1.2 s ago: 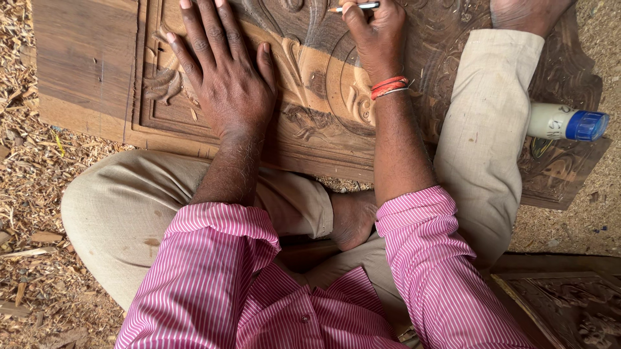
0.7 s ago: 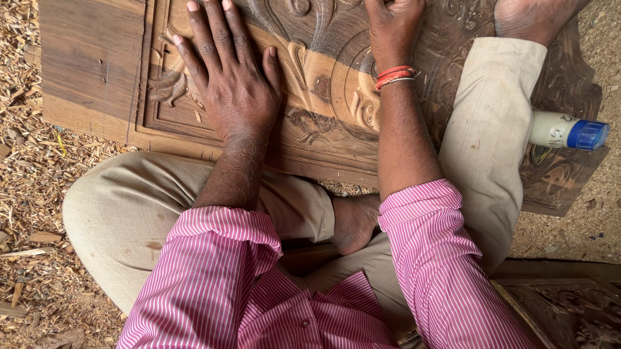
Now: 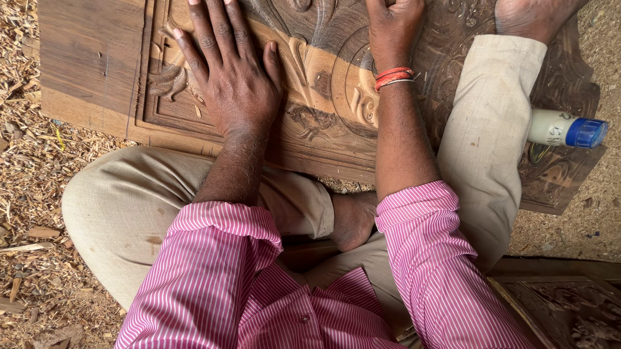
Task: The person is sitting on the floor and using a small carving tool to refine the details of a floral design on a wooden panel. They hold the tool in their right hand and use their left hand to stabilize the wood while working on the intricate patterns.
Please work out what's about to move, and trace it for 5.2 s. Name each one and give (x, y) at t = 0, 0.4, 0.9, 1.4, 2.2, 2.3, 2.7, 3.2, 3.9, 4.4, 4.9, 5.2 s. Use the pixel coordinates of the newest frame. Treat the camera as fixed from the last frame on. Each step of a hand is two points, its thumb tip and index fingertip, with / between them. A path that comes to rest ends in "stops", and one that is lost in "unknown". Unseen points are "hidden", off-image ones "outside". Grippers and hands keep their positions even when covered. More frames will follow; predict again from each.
short white and black pencil: hidden hidden hidden hidden (402, 83) (396, 86) (393, 84) (374, 39) (363, 38) (359, 44) (355, 53) (364, 59)
right hand: outside/(382, 12) outside/(379, 17) outside/(378, 11) outside/(373, 14) (399, 80)/(399, 74) (392, 81)/(393, 76) (389, 77)/(388, 73) (369, 36)/(366, 32) (356, 33)/(355, 33) (352, 40)/(350, 40) (347, 50)/(346, 51) (355, 55)/(358, 45)

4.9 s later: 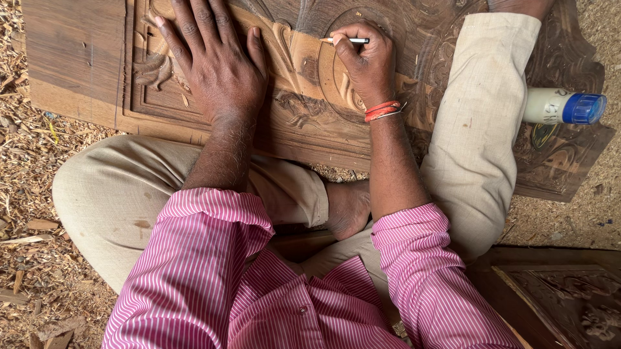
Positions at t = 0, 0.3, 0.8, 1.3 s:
right hand: (337, 37)/(336, 39) (346, 43)/(348, 32) (334, 40)/(334, 32) (330, 49)/(331, 46)

